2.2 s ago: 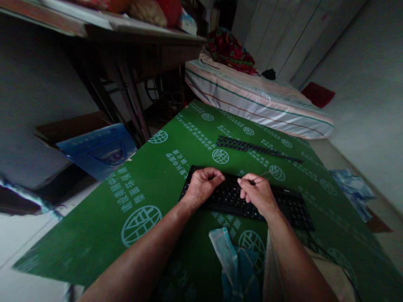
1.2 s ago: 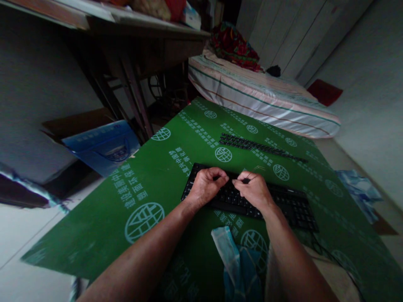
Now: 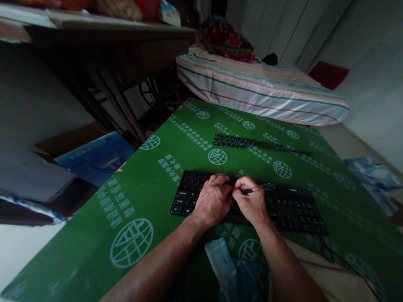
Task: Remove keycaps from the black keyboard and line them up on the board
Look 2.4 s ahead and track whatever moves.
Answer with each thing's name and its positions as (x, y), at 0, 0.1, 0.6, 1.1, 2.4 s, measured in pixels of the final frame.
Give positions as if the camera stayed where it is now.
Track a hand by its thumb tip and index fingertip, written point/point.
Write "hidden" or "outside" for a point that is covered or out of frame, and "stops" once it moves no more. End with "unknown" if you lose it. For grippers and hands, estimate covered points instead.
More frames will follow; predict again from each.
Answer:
left hand: (231, 195)/(234, 193) (231, 195)/(234, 192) (232, 194)/(236, 190) (228, 193)/(233, 190) (227, 188)/(227, 185)
right hand: (236, 191)/(236, 191) (236, 191)/(236, 190) (237, 187)/(239, 188) (235, 186)/(238, 190) (235, 187)/(229, 183)

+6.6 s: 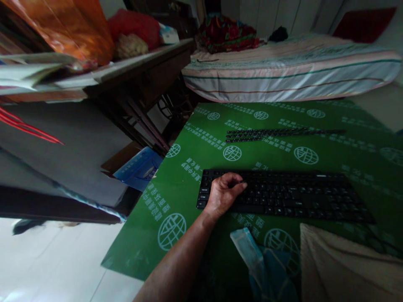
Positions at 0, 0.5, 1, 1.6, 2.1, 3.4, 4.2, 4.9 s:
wire keycap puller: hidden (291, 201) (254, 190) (253, 186) (274, 142) (269, 135) (269, 135) (274, 134)
black keycap: hidden hidden (241, 180) (241, 176) (266, 141) (261, 137) stops
left hand: (246, 185)/(243, 183) (245, 184)/(242, 181) (245, 184)/(240, 181) (241, 180)/(238, 177) (239, 181)/(240, 178) stops

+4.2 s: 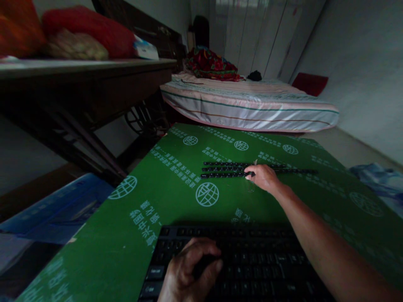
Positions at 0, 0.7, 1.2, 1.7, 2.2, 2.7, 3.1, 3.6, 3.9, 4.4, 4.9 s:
wire keycap puller: (253, 174) (259, 175) (296, 227) (269, 258) (251, 253) (248, 254) (250, 249) (251, 249) (256, 248) (259, 251) (263, 248)
left hand: (216, 262)/(220, 255) (216, 261)/(219, 257) (219, 258)/(221, 253) (220, 260)/(224, 260) (221, 261)/(225, 261) (222, 261)/(227, 262) (226, 268)/(232, 264) (236, 259)/(243, 254) (240, 259)/(245, 259) (243, 259)/(246, 254) (243, 260)/(248, 254)
right hand: (248, 177)/(244, 173) (248, 174)/(247, 169) (276, 214)/(259, 217) (243, 254)/(250, 269) (233, 254)/(243, 270) (233, 257)/(239, 266) (239, 253)/(237, 249) (239, 252)/(235, 248) (242, 252)/(239, 249) (244, 254)/(242, 252) (248, 251)/(246, 250)

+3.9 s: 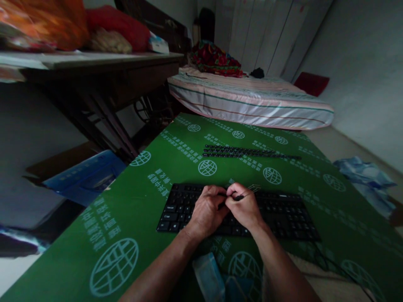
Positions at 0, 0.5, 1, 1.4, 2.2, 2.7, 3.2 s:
wire keycap puller: (239, 198) (240, 198) (243, 196) (247, 197) (251, 197) (237, 205) (230, 197)
black keycap: hidden hidden hidden (225, 200) (222, 196) (221, 194) (217, 191)
left hand: (227, 206)/(230, 206) (229, 206)/(231, 203) (228, 205)/(232, 202) (226, 202)/(228, 202) (223, 200)/(223, 193) (221, 197)/(219, 197) (219, 194)/(216, 192)
right hand: (229, 200)/(226, 198) (229, 201)/(228, 199) (232, 198)/(231, 197) (227, 197)/(229, 200) (238, 192)/(231, 197) (224, 201)/(223, 204) (218, 196)/(215, 194)

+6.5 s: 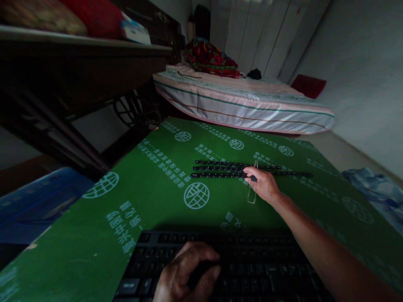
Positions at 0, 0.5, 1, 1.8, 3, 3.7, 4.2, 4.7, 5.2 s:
wire keycap puller: (253, 179) (281, 193) (322, 268) (279, 291) (248, 262) (253, 262) (265, 264) (272, 273) (280, 259)
black keycap: hidden hidden hidden hidden hidden hidden hidden (236, 266) (234, 257)
right hand: (247, 178)/(242, 172) (266, 188)/(260, 176) (294, 250)/(284, 245) (249, 278)/(250, 285) (233, 262)/(236, 264) (239, 263)/(238, 260) (241, 260)/(246, 263) (243, 261)/(244, 266) (267, 250)/(252, 219)

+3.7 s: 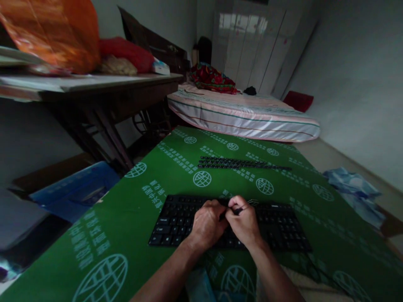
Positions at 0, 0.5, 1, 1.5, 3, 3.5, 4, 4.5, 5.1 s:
wire keycap puller: (237, 211) (244, 208) (247, 210) (253, 204) (238, 216) (237, 216) (237, 214) (249, 171) (246, 169)
black keycap: hidden hidden (227, 211) (225, 208) (224, 207) (223, 206) (225, 209) (242, 168) (240, 168)
left hand: (225, 218)/(227, 218) (227, 217)/(229, 218) (223, 216)/(230, 213) (224, 212)/(225, 207) (223, 209)/(224, 208) (223, 211)/(222, 203) (222, 212)/(222, 204) (221, 213)/(224, 207) (221, 215)/(224, 211)
right hand: (229, 211)/(228, 209) (230, 206)/(233, 208) (230, 203)/(231, 210) (244, 195)/(238, 186) (229, 213)/(224, 207) (228, 214)/(222, 207) (230, 213)/(224, 208) (244, 173)/(243, 167) (242, 171)/(239, 165)

